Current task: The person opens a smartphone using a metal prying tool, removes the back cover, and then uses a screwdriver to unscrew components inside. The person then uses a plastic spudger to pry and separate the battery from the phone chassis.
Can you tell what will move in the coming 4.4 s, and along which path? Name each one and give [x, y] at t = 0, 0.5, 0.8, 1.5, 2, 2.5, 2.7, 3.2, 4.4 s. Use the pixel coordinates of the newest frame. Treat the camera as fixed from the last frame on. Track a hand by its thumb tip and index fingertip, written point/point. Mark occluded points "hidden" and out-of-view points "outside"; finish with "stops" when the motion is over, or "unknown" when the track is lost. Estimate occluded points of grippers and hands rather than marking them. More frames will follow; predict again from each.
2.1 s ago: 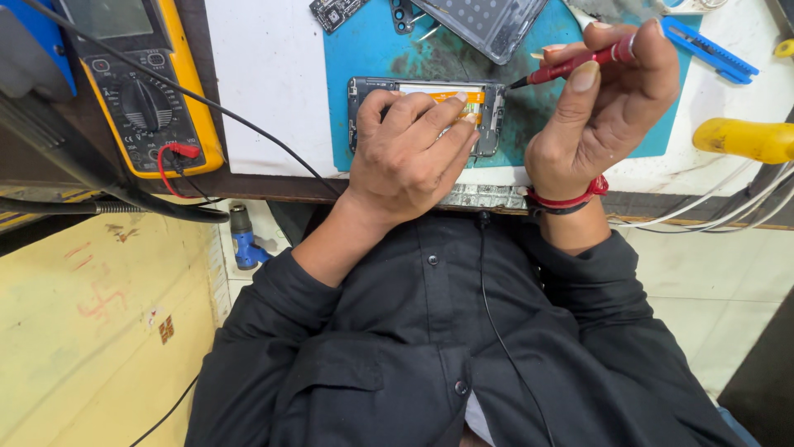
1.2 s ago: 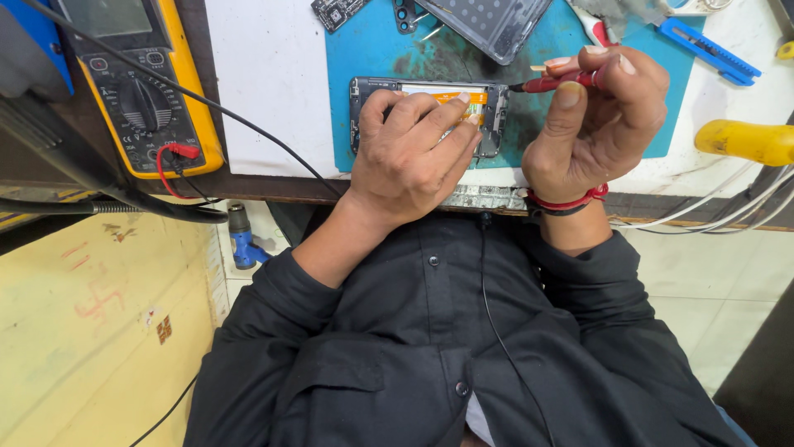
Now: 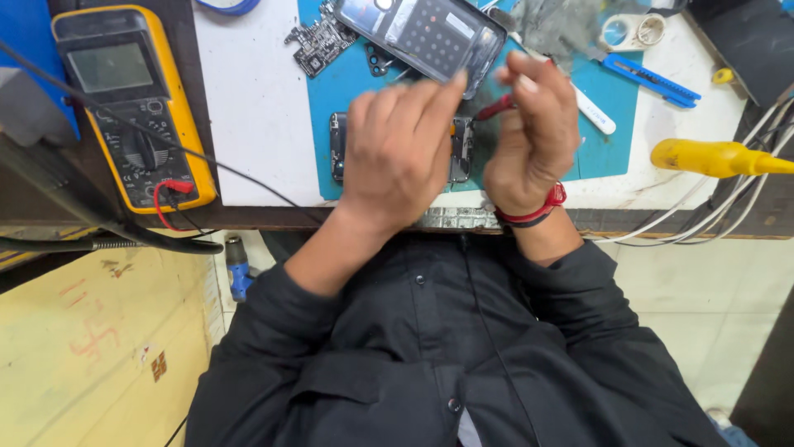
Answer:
red precision screwdriver: [500, 106] [493, 108] [496, 110] [505, 101] [503, 105] [508, 101] [499, 115] [500, 114] [540, 125]
left hand: [445, 125]/[457, 77] [443, 159]/[440, 138] [443, 159]/[441, 137] [444, 159]/[441, 136] [444, 159]/[442, 136] [446, 162]/[443, 142] [459, 177]/[452, 159] [461, 178]/[451, 159] [458, 174]/[450, 149]
right hand: [507, 108]/[523, 84] [505, 113]/[517, 89] [507, 110]/[521, 81] [516, 102]/[524, 77] [518, 107]/[532, 77] [507, 108]/[528, 73] [508, 113]/[518, 88] [502, 118]/[514, 92] [557, 128]/[607, 97]

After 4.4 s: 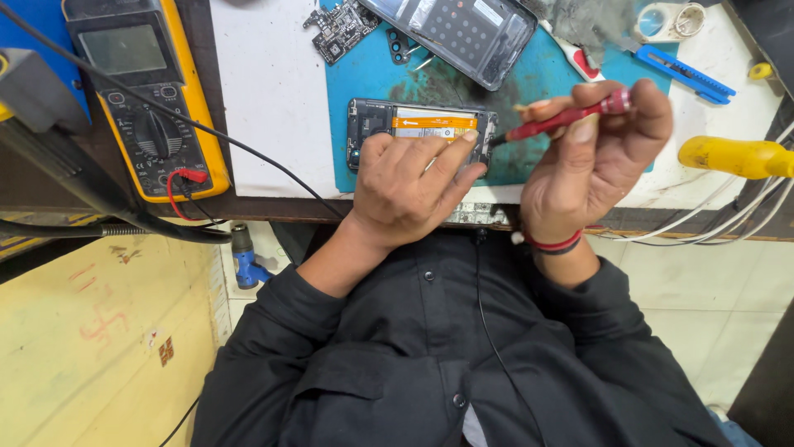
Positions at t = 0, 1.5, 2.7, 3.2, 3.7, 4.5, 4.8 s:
red precision screwdriver: [564, 119] [518, 138] [536, 103] [533, 113] [534, 106] [563, 116] [573, 134]
left hand: [477, 168]/[470, 142] [473, 151]/[474, 129] [477, 174]/[468, 95] [482, 172]/[475, 104] [483, 173]/[473, 106] [484, 174]/[472, 110] [474, 159]/[470, 143]
right hand: [582, 123]/[638, 91] [518, 143]/[539, 131] [547, 110]/[567, 79] [542, 117]/[562, 92] [547, 114]/[562, 87] [569, 123]/[634, 94] [581, 145]/[641, 119]

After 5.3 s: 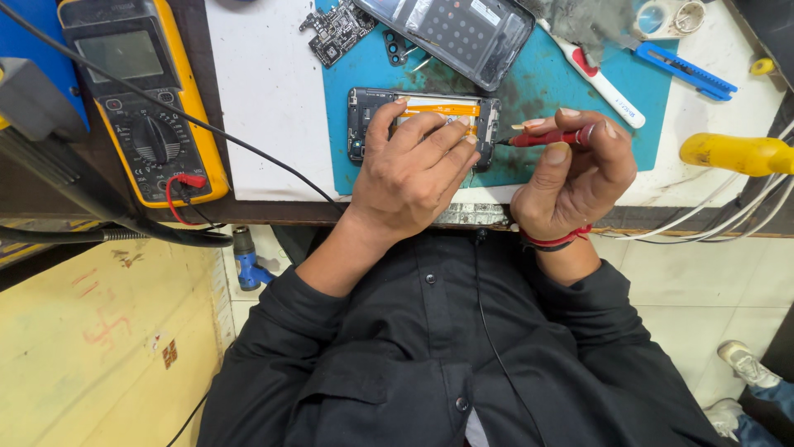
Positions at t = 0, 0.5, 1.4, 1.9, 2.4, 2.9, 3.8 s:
red precision screwdriver: [552, 138] [528, 152] [510, 154] [507, 153] [529, 132] [531, 142] [535, 143]
left hand: [474, 159]/[470, 140] [474, 159]/[470, 139] [471, 98]/[487, 61] [472, 183]/[461, 124] [470, 176]/[461, 126] stops
right hand: [559, 148]/[604, 127] [531, 156]/[557, 150] [488, 154]/[520, 157] [492, 145]/[515, 157] [544, 134]/[560, 120] [542, 138]/[557, 124] [540, 151]/[561, 130]

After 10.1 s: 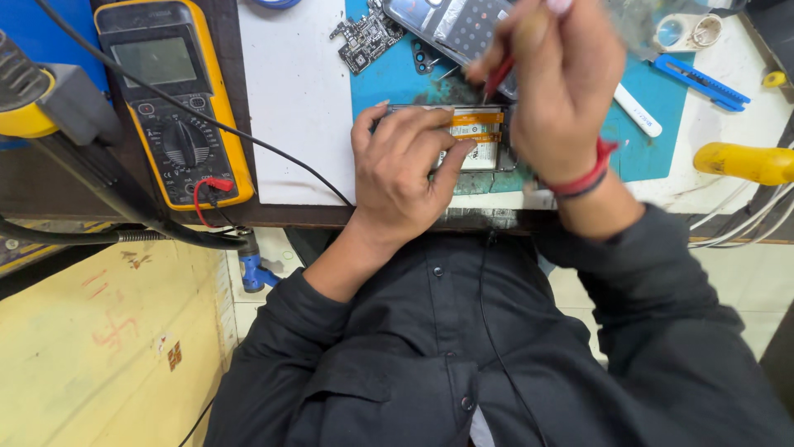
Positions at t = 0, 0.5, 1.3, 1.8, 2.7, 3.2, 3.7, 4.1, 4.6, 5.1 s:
red precision screwdriver: [506, 65] [534, 100] [571, 146] [545, 151] [551, 137] [535, 144] [518, 150] [514, 136] [518, 135] [522, 133]
left hand: [467, 147]/[451, 145] [476, 156]/[458, 150] [486, 183]/[473, 132] [481, 178]/[473, 130] [486, 175]/[474, 131] stops
right hand: [513, 28]/[496, 36] [458, 18]/[477, 20] [579, 148]/[640, 127] [525, 160]/[575, 149] [523, 135]/[569, 127] [533, 145]/[560, 137] [501, 150]/[521, 154] [514, 137]/[523, 131] [518, 140]/[528, 133] [527, 136]/[535, 130]

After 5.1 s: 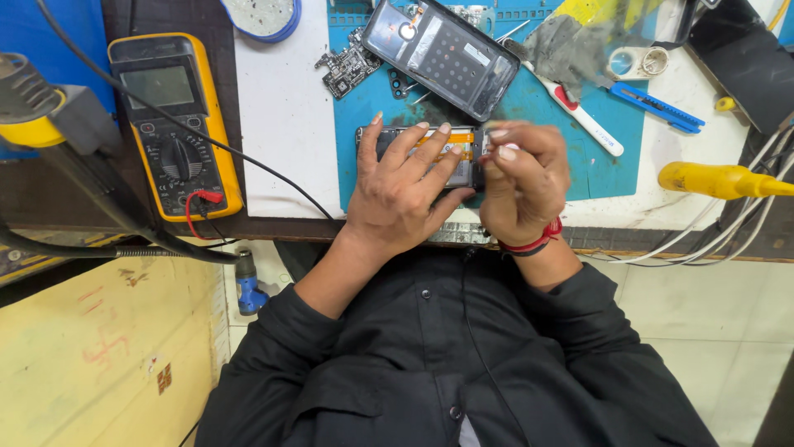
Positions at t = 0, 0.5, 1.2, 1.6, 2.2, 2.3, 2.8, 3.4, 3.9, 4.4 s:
red precision screwdriver: [494, 153] [494, 160] [510, 145] [554, 126] [524, 132] [522, 131] [504, 148] [497, 141] stops
left hand: [466, 192]/[456, 152] [465, 193]/[454, 153] [468, 196]/[454, 154] [458, 184]/[452, 172] [458, 185]/[452, 173] [459, 185]/[451, 173] [459, 183]/[453, 170] [449, 116]/[476, 62] [468, 193]/[442, 124] [471, 194]/[441, 125]
right hand: [499, 156]/[504, 149] [500, 165]/[506, 151] [524, 156]/[545, 132] [568, 131]/[604, 107] [534, 135]/[563, 109] [529, 135]/[560, 110] [483, 147]/[516, 144] [490, 146]/[510, 137] [507, 143]/[518, 128] [512, 133]/[514, 112]

